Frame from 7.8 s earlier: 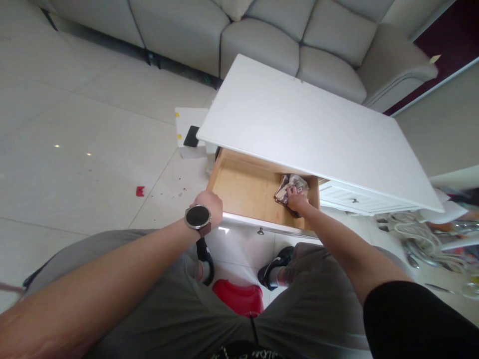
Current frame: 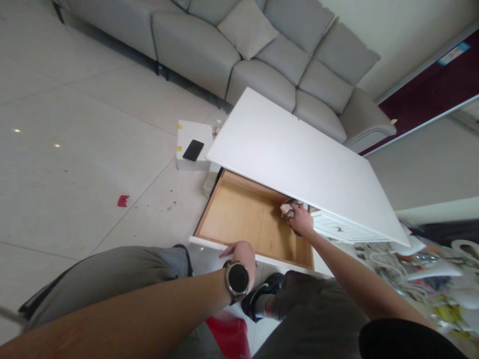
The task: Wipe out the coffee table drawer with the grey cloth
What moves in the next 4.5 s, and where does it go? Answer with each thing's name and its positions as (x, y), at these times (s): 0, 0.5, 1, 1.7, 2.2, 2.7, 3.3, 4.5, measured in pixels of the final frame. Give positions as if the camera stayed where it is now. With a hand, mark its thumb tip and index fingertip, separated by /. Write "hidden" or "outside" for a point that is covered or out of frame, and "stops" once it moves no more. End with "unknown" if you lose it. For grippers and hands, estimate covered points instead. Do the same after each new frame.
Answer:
grey patterned cloth: (294, 212) (299, 215) (292, 246) (279, 218) (286, 216) (254, 202) (230, 195) (257, 225)
left hand: (257, 276)/(247, 267) (241, 265)/(239, 262) unknown
right hand: (293, 217)/(291, 207) (300, 224)/(296, 218) (298, 257)/(295, 254) (275, 241)/(270, 221) (280, 231)/(278, 213) (246, 218)/(248, 197) (217, 214)/(220, 191) (257, 244)/(249, 230)

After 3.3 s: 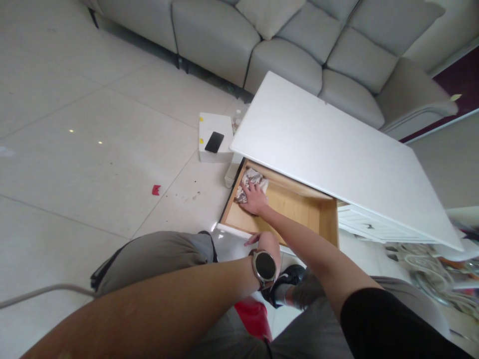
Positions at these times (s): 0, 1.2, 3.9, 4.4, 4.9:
grey patterned cloth: (251, 186) (277, 217) (224, 222) (295, 252) (316, 232)
left hand: (266, 250)/(263, 250) (268, 252)/(270, 249) (298, 284)/(296, 286) (294, 249)/(292, 249) (252, 217)/(251, 219)
right hand: (239, 204)/(241, 182) (278, 235)/(270, 221) (236, 242)/(221, 223) (304, 264)/(292, 244) (327, 246)/(318, 230)

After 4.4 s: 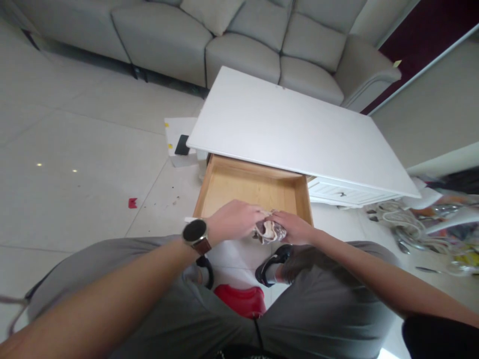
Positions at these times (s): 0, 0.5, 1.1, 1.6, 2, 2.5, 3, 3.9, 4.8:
grey patterned cloth: (269, 229) (288, 208) (310, 199) (320, 211) (305, 206) (274, 199) (279, 199) (264, 194) (189, 177)
white-fronted wooden drawer: (254, 196) (256, 190) (257, 184) stops
left hand: (257, 225)/(257, 226) (222, 206)/(223, 208) (231, 191)/(223, 193) (233, 198)/(228, 193) (235, 201)/(234, 193) (259, 207)/(264, 200) (270, 215)/(276, 205) (264, 208)/(266, 189) (202, 198)/(192, 190)
right hand: (278, 239)/(265, 223) (298, 218)/(289, 206) (316, 208)/(316, 196) (319, 210)/(320, 208) (303, 209)/(310, 192) (276, 200)/(280, 186) (295, 194)/(293, 188) (285, 208)/(280, 194) (285, 208)/(279, 202)

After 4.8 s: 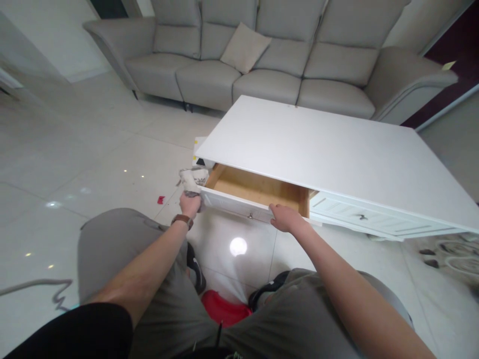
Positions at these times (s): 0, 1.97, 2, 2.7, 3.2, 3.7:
grey patterned cloth: (192, 181) (214, 207) (215, 207) (245, 218) (269, 225) (259, 214)
right hand: (273, 219)/(271, 212) (269, 204)/(275, 206) (269, 204)/(275, 205) (275, 211)/(276, 204) (277, 213)/(277, 207) (271, 207)/(276, 207)

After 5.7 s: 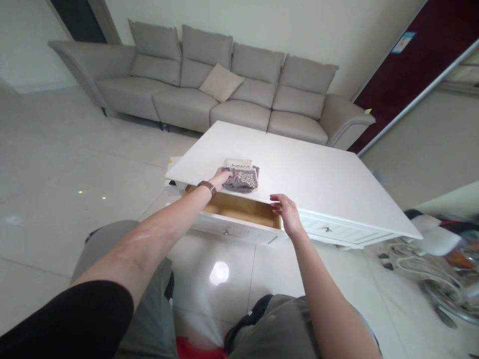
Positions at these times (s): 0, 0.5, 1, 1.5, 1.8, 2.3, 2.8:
white-fronted wooden drawer: (231, 215) (231, 215) (228, 214) (231, 210) (233, 206) stops
left hand: (237, 174)/(233, 165) (223, 168)/(222, 156) (207, 217)/(213, 207) (207, 208)/(212, 182) (212, 198)/(214, 178) (212, 190)/(216, 178) (208, 201)/(212, 181)
right hand: (278, 195)/(271, 197) (271, 191)/(270, 192) (256, 226)/(254, 221) (263, 219)/(263, 197) (263, 208)/(267, 193) (265, 201)/(266, 192) (264, 209)/(264, 195)

